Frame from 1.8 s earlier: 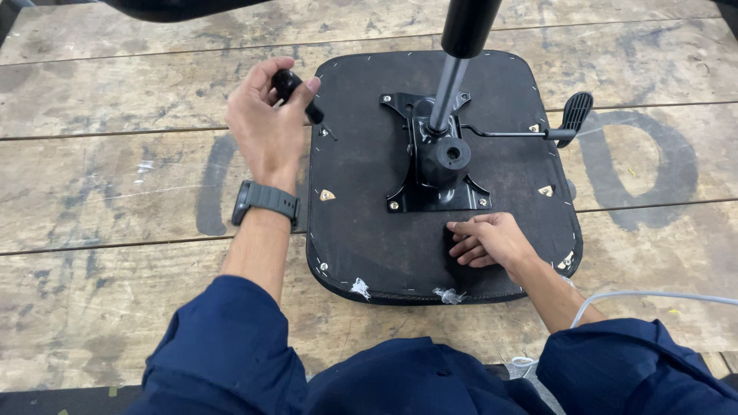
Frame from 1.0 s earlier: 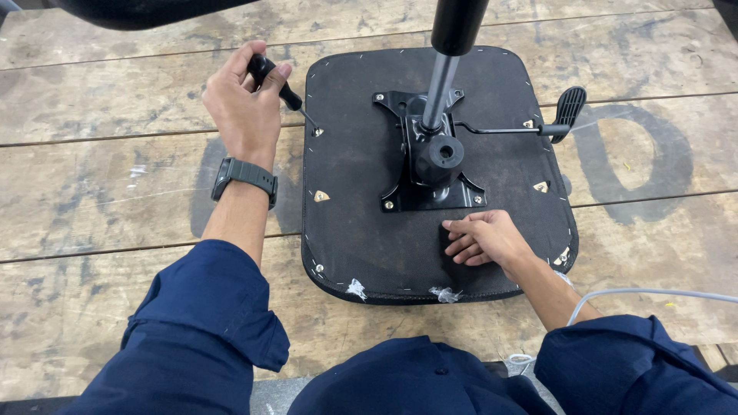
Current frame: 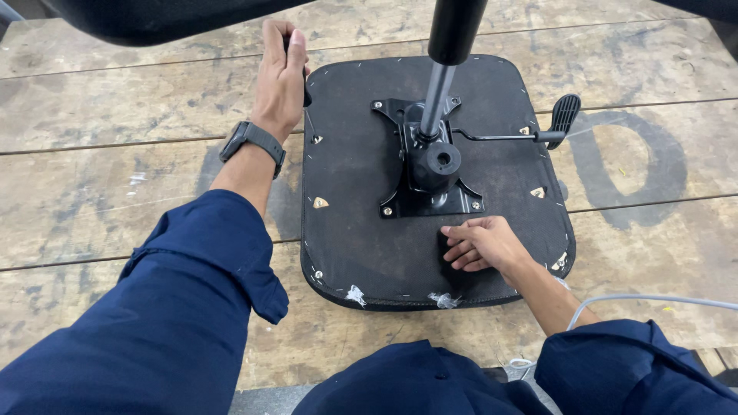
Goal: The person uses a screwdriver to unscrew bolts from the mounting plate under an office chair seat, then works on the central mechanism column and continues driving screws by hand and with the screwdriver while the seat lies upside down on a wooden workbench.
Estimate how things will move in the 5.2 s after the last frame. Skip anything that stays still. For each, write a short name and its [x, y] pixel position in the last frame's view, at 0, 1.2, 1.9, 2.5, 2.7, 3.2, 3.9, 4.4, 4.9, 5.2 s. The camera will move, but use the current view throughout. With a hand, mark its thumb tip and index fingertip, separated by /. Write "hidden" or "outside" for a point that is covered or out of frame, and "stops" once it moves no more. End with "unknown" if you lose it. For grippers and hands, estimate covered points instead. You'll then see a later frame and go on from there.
black-handled screwdriver: [303, 88] [291, 67] [283, 88] [285, 99] [289, 99] [297, 83] [307, 98] [309, 84] [295, 97] [303, 99]
left hand: [300, 37]/[300, 42] [310, 42]/[296, 45] [292, 43]/[279, 57] [285, 42]/[277, 69] [291, 36]/[282, 65] [327, 45]/[310, 70] [292, 47]/[297, 64] [317, 44]/[297, 61] [284, 43]/[277, 57] [308, 42]/[303, 64]

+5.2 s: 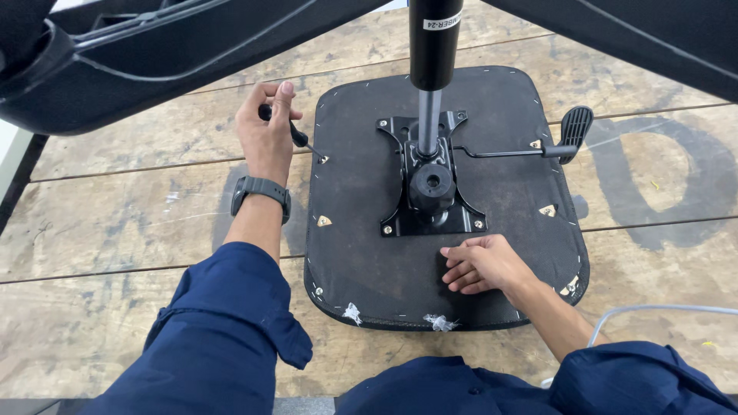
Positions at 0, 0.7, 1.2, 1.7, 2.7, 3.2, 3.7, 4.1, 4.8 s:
black-handled screwdriver: [292, 130] [302, 119] [292, 109] [297, 102] [299, 124] [296, 111] [288, 122] [298, 101] [301, 119]
left hand: [288, 80]/[291, 98] [297, 81]/[289, 95] [296, 95]/[290, 105] [310, 62]/[313, 83] [313, 94]/[303, 103] [300, 94]/[302, 92] [306, 89]/[301, 109] [309, 79]/[304, 81] [320, 93]/[307, 96]

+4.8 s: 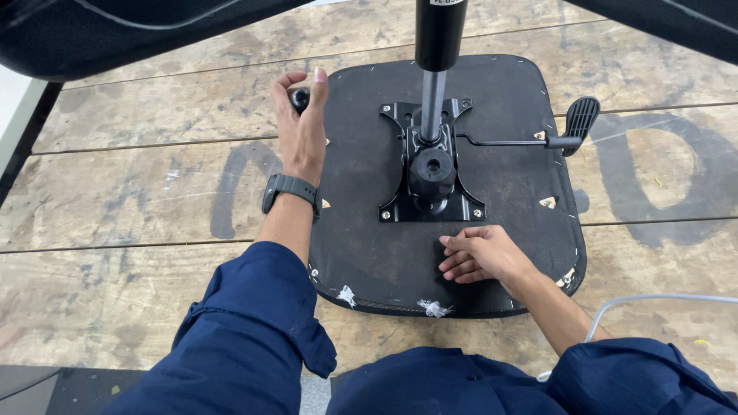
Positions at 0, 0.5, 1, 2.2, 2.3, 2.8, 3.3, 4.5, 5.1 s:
black-handled screwdriver: [301, 103] [302, 103] [321, 99] [314, 91] [300, 95] [314, 91] [293, 95] [304, 75] [304, 99]
left hand: [320, 76]/[308, 81] [330, 73]/[311, 89] [319, 65]/[322, 71] [336, 68]/[313, 85] [321, 59]/[304, 81] [304, 54]/[308, 60] [310, 61]/[297, 85] [314, 44]/[321, 66] [322, 68]/[325, 97]

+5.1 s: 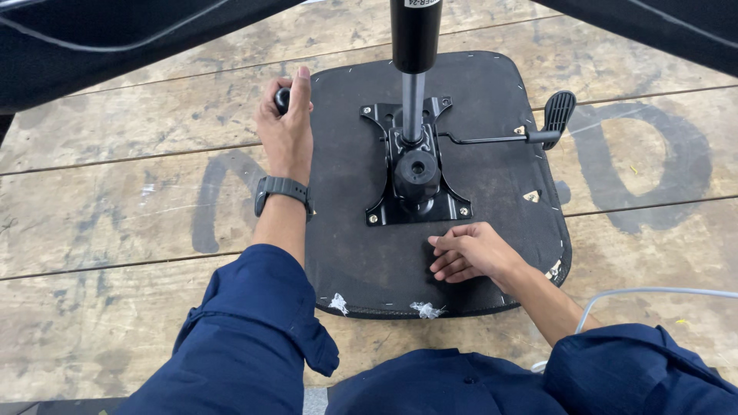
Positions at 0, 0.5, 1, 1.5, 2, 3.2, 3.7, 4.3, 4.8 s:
black-handled screwdriver: [285, 103] [289, 119] [280, 134] [279, 132] [308, 104] [288, 121] [304, 121] [285, 87] [280, 79]
left hand: [302, 71]/[306, 100] [307, 92]/[306, 118] [279, 114]/[290, 122] [290, 105]/[285, 117] [327, 81]/[316, 96] [295, 95]/[286, 86] [315, 108]/[309, 105] [294, 69]/[293, 77] [288, 43]/[275, 38]

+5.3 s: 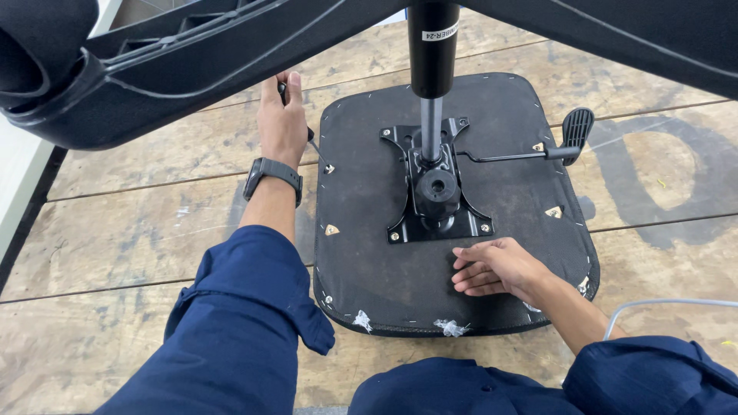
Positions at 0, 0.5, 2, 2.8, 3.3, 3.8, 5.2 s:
black-handled screwdriver: [299, 119] [305, 132] [308, 124] [308, 137] [304, 131] [321, 134] [301, 136]
left hand: [292, 77]/[293, 83] [297, 94]/[285, 109] [285, 64]/[300, 88] [304, 96]/[297, 105] [276, 87]/[298, 94] [313, 96]/[307, 112] [318, 96]/[319, 122]

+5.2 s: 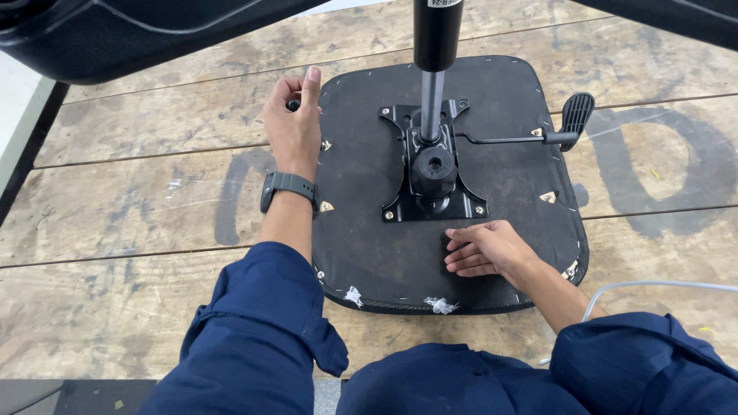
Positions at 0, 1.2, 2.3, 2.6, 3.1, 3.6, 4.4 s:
black-handled screwdriver: [297, 108] [302, 101] [344, 127] [342, 121] [337, 121] [337, 97] [307, 111]
left hand: [316, 67]/[316, 95] [313, 65]/[320, 94] [322, 152]/[311, 166] [326, 184]/[301, 204] [359, 136]/[323, 87] [356, 105]/[352, 65] [309, 77]/[285, 90]
right hand: [450, 231]/[452, 247] [438, 233]/[442, 247] [333, 115]/[341, 117] [330, 117]/[338, 119] [328, 109]/[340, 94] [338, 104]/[352, 65] [470, 224]/[457, 245]

